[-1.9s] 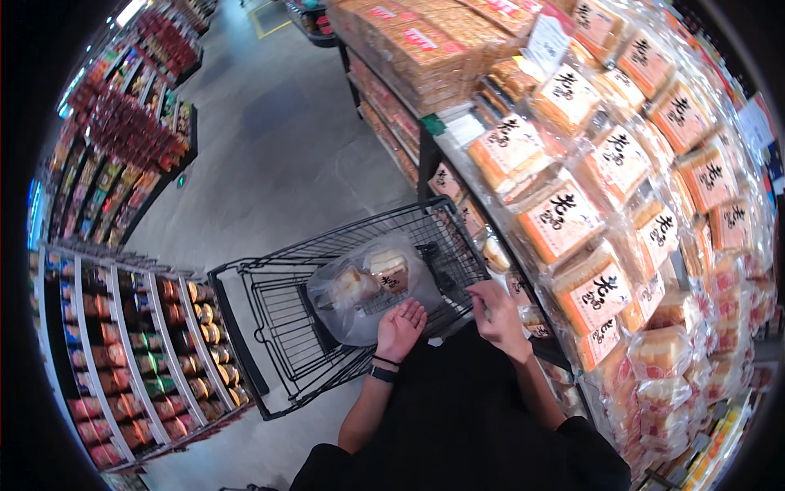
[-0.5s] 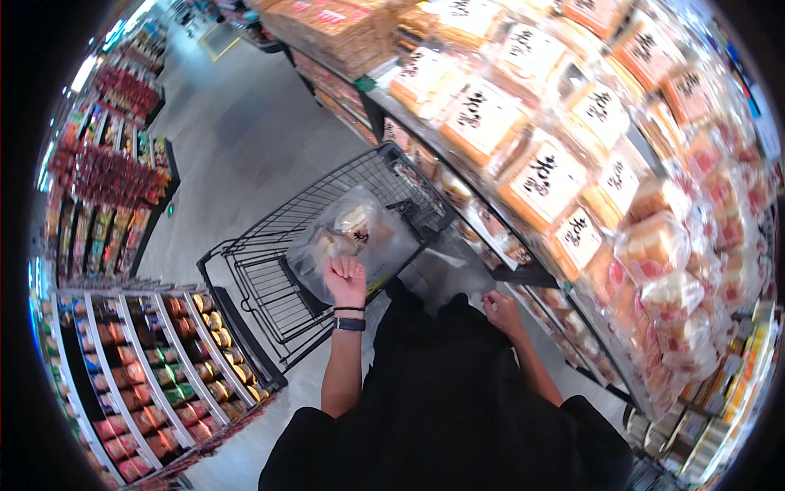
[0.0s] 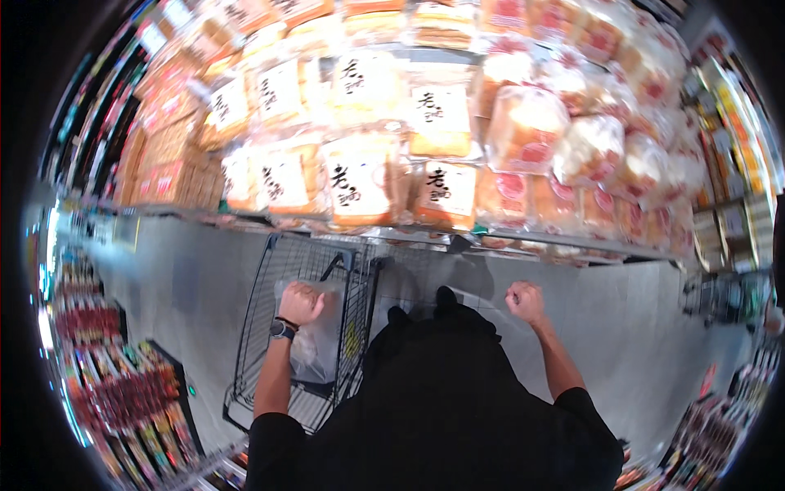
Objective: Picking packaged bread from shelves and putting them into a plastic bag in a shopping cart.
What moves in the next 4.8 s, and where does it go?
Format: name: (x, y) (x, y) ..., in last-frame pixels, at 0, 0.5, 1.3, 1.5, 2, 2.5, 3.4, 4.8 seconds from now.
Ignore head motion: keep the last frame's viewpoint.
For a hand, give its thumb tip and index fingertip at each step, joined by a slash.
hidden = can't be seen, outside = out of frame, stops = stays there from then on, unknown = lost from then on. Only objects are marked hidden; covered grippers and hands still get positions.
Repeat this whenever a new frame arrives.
square bread pack with white and orange label: (315, 307) (315, 307) (315, 307) (315, 307) (315, 307) (315, 307) (311, 305) (302, 338)
left hand: (320, 295)/(311, 300) (354, 295)/(340, 290) (434, 72)/(410, 78) (343, 44)/(369, 47) (452, 104)/(458, 87) (381, 252)/(386, 253) (302, 347)/(306, 343) (299, 377)/(305, 361)
right hand: (510, 294)/(513, 294) (614, 283)/(617, 286) (578, 32)/(582, 44) (602, 47)/(596, 51) (551, 96)/(540, 108) (426, 239)/(428, 254) (296, 310)/(287, 303) (291, 339)/(295, 338)

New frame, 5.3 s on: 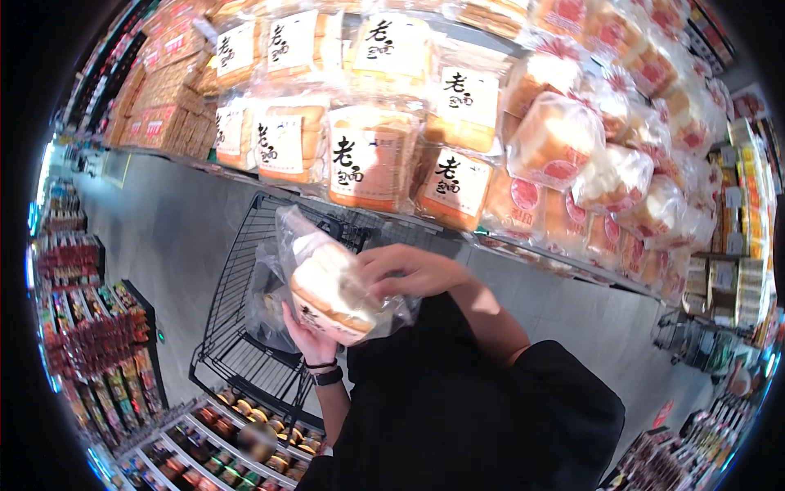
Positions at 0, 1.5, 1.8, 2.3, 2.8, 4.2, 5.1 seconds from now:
square bread pack with white and orange label: (334, 290) (474, 222) (466, 187) (467, 176) (459, 180) stops
square bread pack with white label: (270, 302) (270, 302) (270, 302) (270, 302) (270, 302) (276, 317) (261, 287)
left hand: (281, 307)/(302, 285) (445, 251)/(445, 230) (428, 215)/(427, 200) (430, 208)/(427, 199) (363, 282)/(371, 271) (311, 375)/(312, 364) (292, 374)/(292, 364)
right hand: (372, 297)/(375, 295) (524, 169)/(523, 157) (501, 145)/(502, 128) (502, 137)/(502, 112) (427, 186)/(407, 177) (275, 308)/(261, 307) (260, 296)/(270, 292)

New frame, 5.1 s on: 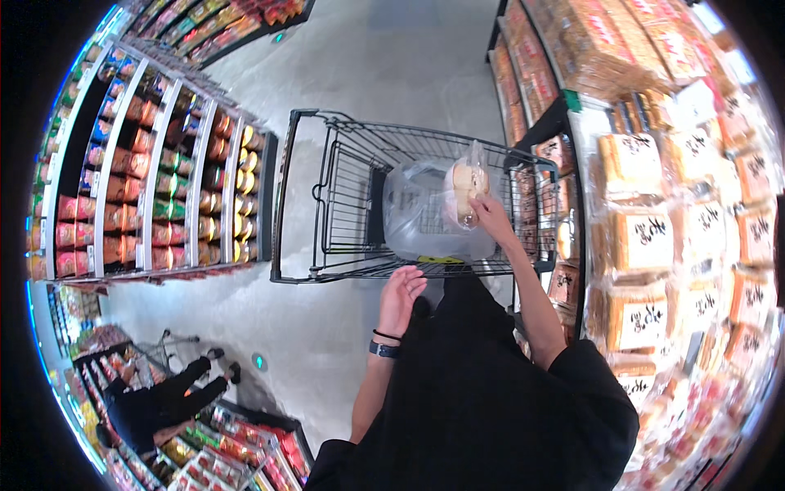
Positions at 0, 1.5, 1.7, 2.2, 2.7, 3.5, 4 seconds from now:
square bread pack with white label: (466, 189) (673, 375) (678, 370) (672, 360) (677, 377) stops
left hand: (402, 273)/(412, 268) (642, 402)/(645, 396) (650, 396)/(654, 392) (647, 383)/(652, 376) (561, 404)/(569, 403) (478, 345)/(482, 343) (439, 275)/(432, 260)
right hand: (471, 202)/(475, 209) (702, 389)/(706, 389) (708, 378)/(710, 376) (710, 381)/(712, 378) (616, 422)/(617, 414) (537, 380)/(542, 374) (500, 304)/(503, 297)

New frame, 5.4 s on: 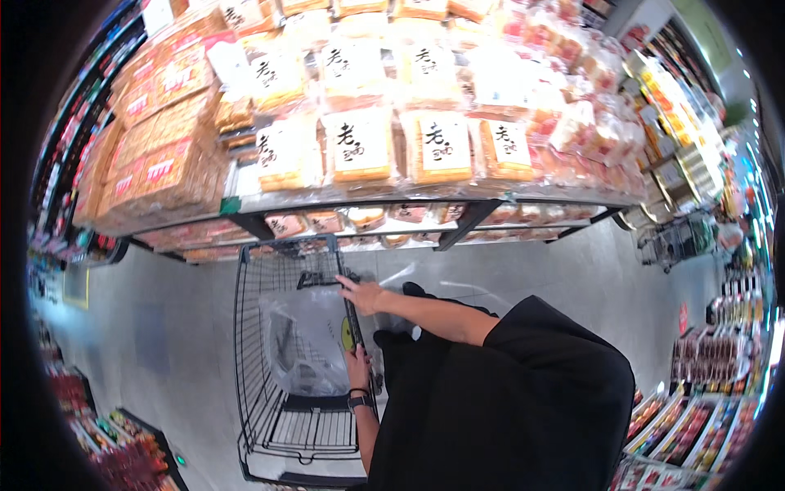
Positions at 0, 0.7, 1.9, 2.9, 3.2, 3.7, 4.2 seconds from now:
black wire shopping cart: (300, 356) (329, 359) (429, 373) (453, 363) (451, 362) (445, 366) (459, 349)
left hand: (359, 344)/(360, 347) (396, 345)/(396, 351) (508, 340)/(499, 348) (528, 343)/(520, 351) (529, 344)/(520, 352) (523, 335)/(513, 345) (539, 322)/(528, 328)
right hand: (364, 306)/(343, 291) (411, 315)/(385, 295) (515, 314)/(495, 296) (540, 304)/(522, 302) (546, 301)/(528, 302) (530, 299)/(510, 292) (541, 285)/(524, 277)

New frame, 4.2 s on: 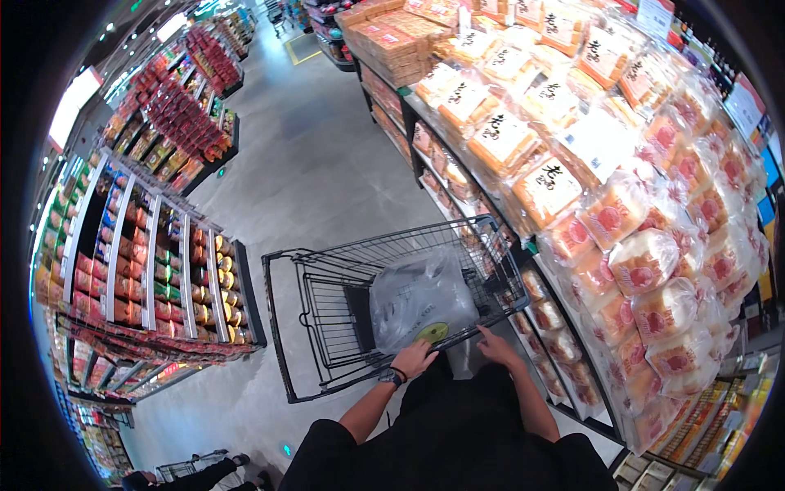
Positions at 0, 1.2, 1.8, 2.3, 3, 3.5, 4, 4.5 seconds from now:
black wire shopping cart: (392, 307) (394, 312) (401, 337) stops
translucent plastic bag: (422, 301) (422, 301) (422, 301) (422, 301) (414, 314) (410, 317) (418, 320) (412, 316)
bread loaf in tied red-printed bag: (665, 309) (669, 303) (658, 316) (566, 320) (442, 276) (417, 274) (406, 268) (406, 281)
left hand: (437, 354)/(428, 348) (498, 334)/(500, 333) (536, 318)/(540, 322) (522, 314)/(542, 313) (422, 307)/(424, 309) (454, 312)/(452, 301) (434, 310)/(438, 317) (457, 324)/(457, 323)
right hand: (478, 345)/(479, 323) (694, 292)/(699, 284) (685, 312)/(690, 305) (602, 310)/(608, 295) (459, 269)/(458, 258) (424, 262)/(423, 255) (410, 254)/(413, 249) (412, 265)/(410, 260)

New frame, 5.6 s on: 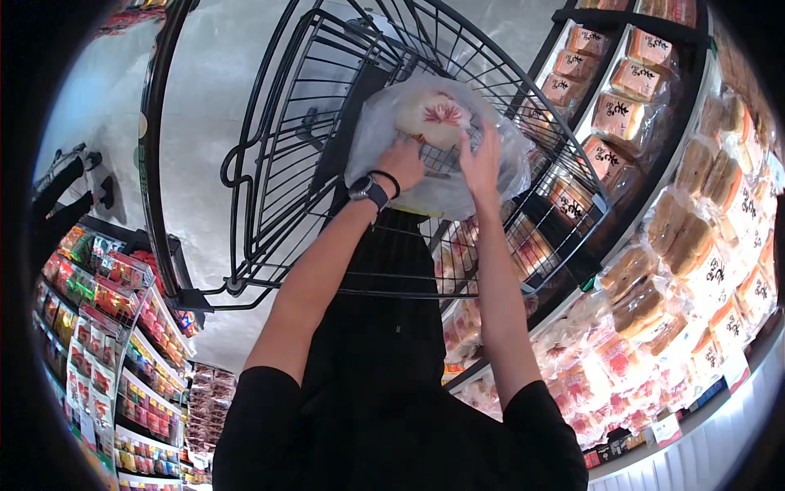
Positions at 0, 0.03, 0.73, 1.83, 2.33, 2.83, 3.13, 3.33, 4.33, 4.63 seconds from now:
translucent plastic bag: (435, 150) (440, 150) (447, 154) (458, 191) (458, 191) (458, 191) (458, 191) (458, 191) (443, 147) (439, 146)
bread loaf in tied red-printed bag: hidden hidden hidden (534, 441) (529, 431) (536, 441) (542, 434) (544, 423) (427, 177) (421, 169)
left hand: (428, 166)/(422, 159) (424, 158)/(417, 151) (407, 191)/(400, 181) (536, 368)/(532, 363) (516, 371)/(512, 366) (533, 396)/(525, 384) (530, 381)/(528, 372) (499, 361)/(503, 349) (404, 211)/(396, 205) (386, 213)/(380, 202)
right hand: (461, 138)/(478, 121) (469, 148)/(489, 132) (464, 210)/(462, 204) (535, 440)/(541, 443) (531, 431)/(534, 431) (536, 442)/(539, 445) (545, 437)/(552, 438) (556, 428)/(561, 425) (447, 185)/(447, 176) (441, 178)/(439, 169)

